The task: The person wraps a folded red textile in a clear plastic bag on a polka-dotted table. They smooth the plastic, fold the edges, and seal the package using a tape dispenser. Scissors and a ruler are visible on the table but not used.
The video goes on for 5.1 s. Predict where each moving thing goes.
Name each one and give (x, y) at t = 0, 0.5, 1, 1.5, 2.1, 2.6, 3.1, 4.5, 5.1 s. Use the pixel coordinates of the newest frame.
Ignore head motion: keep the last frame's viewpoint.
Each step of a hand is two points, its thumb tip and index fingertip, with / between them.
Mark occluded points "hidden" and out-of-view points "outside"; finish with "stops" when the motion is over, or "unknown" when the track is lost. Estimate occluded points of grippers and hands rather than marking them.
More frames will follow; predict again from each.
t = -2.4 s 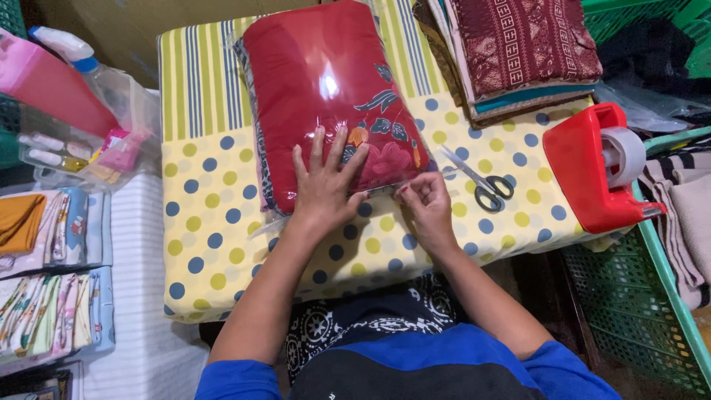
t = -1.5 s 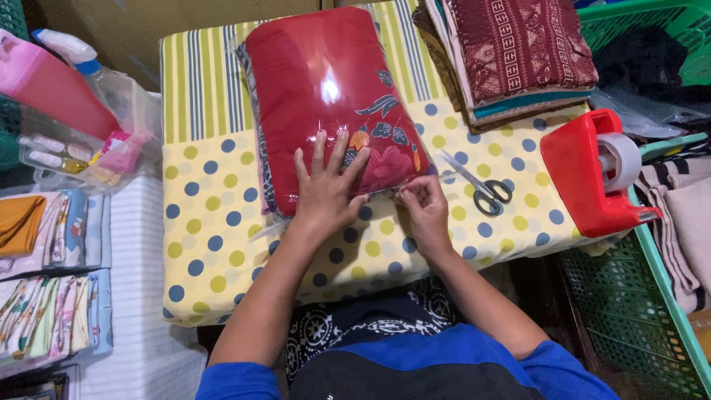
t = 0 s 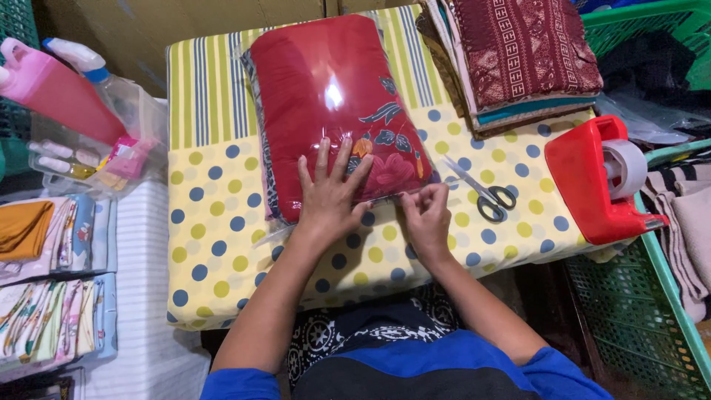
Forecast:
red floral textile bundle in clear plastic bag: (336, 117) (340, 117) (338, 119) (337, 120) (334, 116) (325, 115) (345, 110) (348, 106) (352, 104)
left hand: (365, 206)/(369, 160) (366, 208)/(372, 159) (365, 208)/(371, 161) (366, 206)/(371, 160) (365, 210)/(369, 160) (336, 220)/(333, 171) (341, 215)/(346, 170) (343, 211)/(339, 165) (343, 210)/(340, 164)
right hand: (403, 195)/(420, 193) (404, 200)/(437, 186) (397, 194)/(414, 147) (395, 189)/(412, 152) (379, 196)/(382, 167) (392, 184)/(389, 159) (418, 190)/(421, 167) (672, 218)/(662, 222) (676, 237)/(665, 230)

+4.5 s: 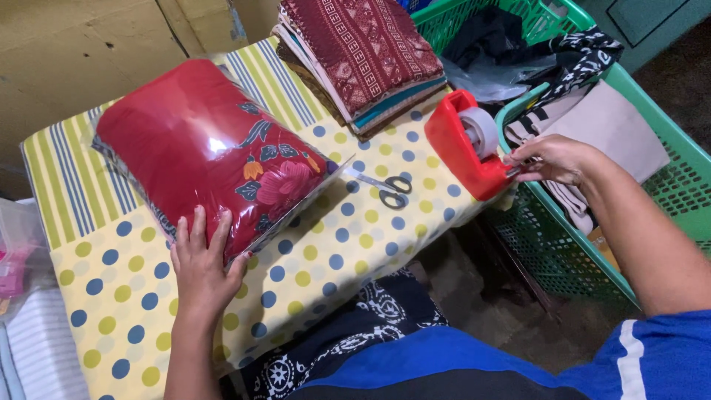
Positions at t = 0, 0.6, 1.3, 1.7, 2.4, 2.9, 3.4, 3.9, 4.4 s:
red floral textile bundle in clear plastic bag: (211, 156) (215, 153) (212, 153) (212, 155) (202, 164) (191, 163) (185, 167) (184, 167) (191, 164)
right hand: (513, 155)/(510, 160) (521, 169)/(512, 167) (518, 174)/(517, 177) (514, 180)/(515, 184) (428, 220)/(422, 205) (261, 240)/(272, 227) (252, 239)/(269, 227) (249, 240)/(263, 231) (256, 240)/(281, 229)

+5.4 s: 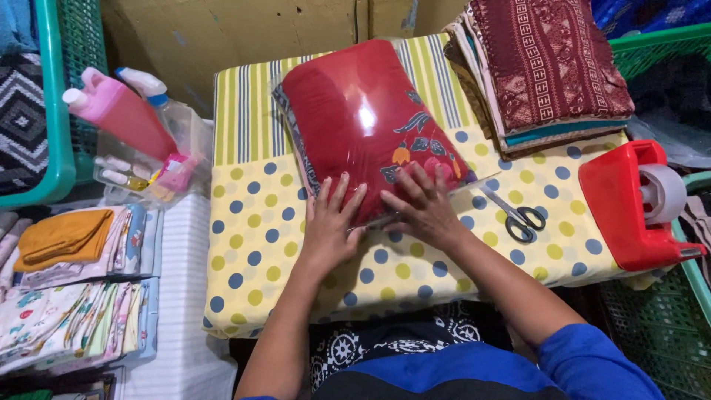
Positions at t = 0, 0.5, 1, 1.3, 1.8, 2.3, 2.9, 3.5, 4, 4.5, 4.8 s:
clear adhesive backing strip with red print: hidden hidden hidden hidden hidden (491, 214) (493, 213) (568, 186) (541, 186) (514, 187) (514, 187)
left hand: (364, 229)/(365, 187) (362, 231)/(364, 189) (323, 229)/(320, 179) (296, 232)/(297, 222) (297, 233)/(300, 228) (299, 239)/(301, 236) (301, 237)/(300, 237) (302, 237)/(299, 240) (309, 242)/(305, 232) (310, 242)/(310, 228) (302, 237)/(304, 233)
right hand: (382, 226)/(380, 192) (417, 190)/(426, 163) (477, 217)/(473, 211) (476, 213)/(475, 214) (482, 207)/(487, 207) (536, 210)/(518, 191) (536, 190)/(530, 194) (670, 156)/(661, 149) (630, 207)/(622, 179) (471, 222)/(471, 199) (459, 213)/(461, 213)

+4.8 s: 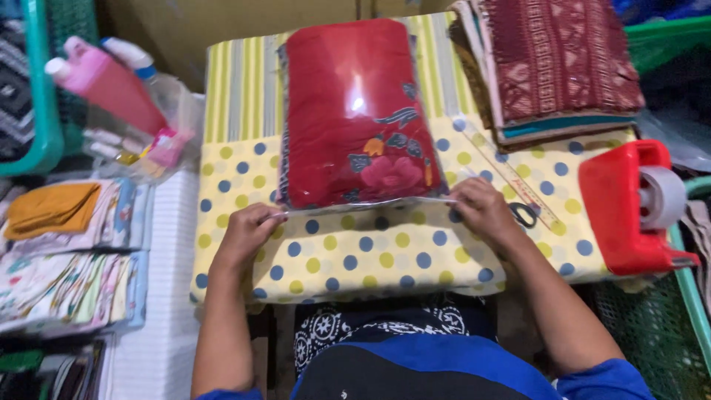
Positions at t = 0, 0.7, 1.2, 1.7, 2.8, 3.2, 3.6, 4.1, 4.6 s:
red floral textile bundle in clear plastic bag: (358, 116) (357, 121) (363, 117) (370, 119) (376, 116) (372, 114) (376, 114) (372, 117) (370, 117)
left hand: (284, 221)/(286, 218) (297, 227)/(293, 227) (268, 234)/(275, 214) (450, 214)/(469, 195) (436, 202)/(460, 193) (440, 208)/(463, 194) (429, 206)/(450, 201) (414, 208)/(431, 177) (414, 206)/(418, 192)
right hand: (451, 204)/(453, 204) (456, 201)/(456, 200) (443, 213)/(446, 201) (451, 219)/(447, 207) (430, 217)/(426, 217) (423, 218)/(418, 219) (424, 206)/(418, 205) (421, 211)/(416, 205) (413, 210)/(414, 199)

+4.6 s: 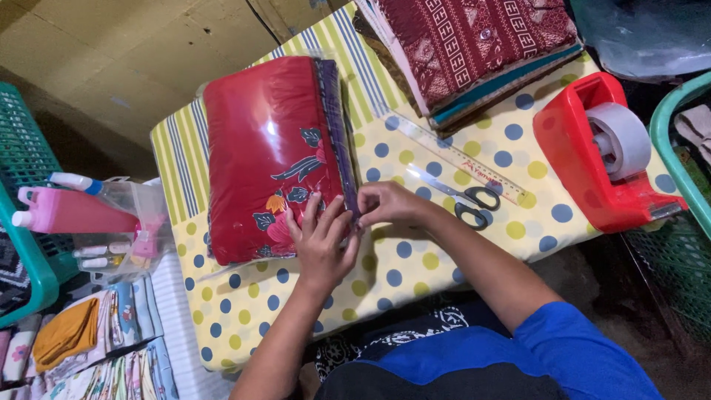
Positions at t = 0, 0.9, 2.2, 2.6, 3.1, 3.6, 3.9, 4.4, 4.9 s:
left hand: (355, 228)/(352, 214) (363, 248)/(363, 245) (361, 249)/(361, 249) (360, 249)/(363, 244) (356, 243)/(375, 222) (356, 239)/(373, 222) (357, 229)/(366, 210) (352, 233)/(353, 223) (349, 232)/(352, 229)
right hand: (363, 228)/(360, 216) (362, 251)/(361, 241) (359, 253)/(362, 242) (366, 246)/(369, 250) (367, 238)/(369, 240) (363, 235)/(357, 232) (362, 232)/(357, 228) (356, 234)/(359, 228) (357, 234)/(358, 222)

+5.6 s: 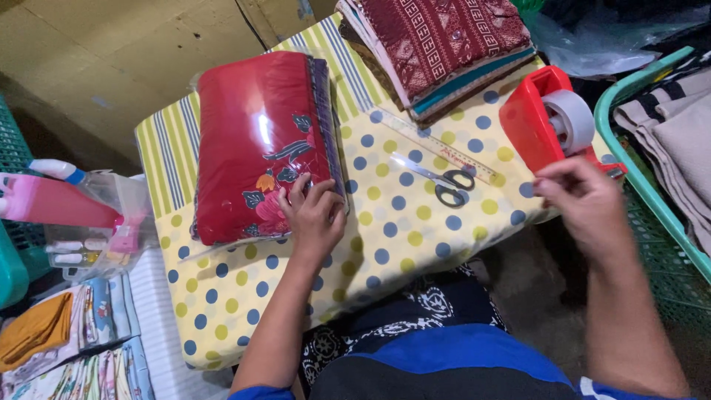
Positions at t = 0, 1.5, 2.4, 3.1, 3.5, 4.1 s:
right hand: (541, 188)/(542, 177) (631, 159)/(621, 165) (609, 189)/(612, 196) (544, 235)/(537, 223) (378, 218)/(375, 200) (356, 212)/(347, 199)

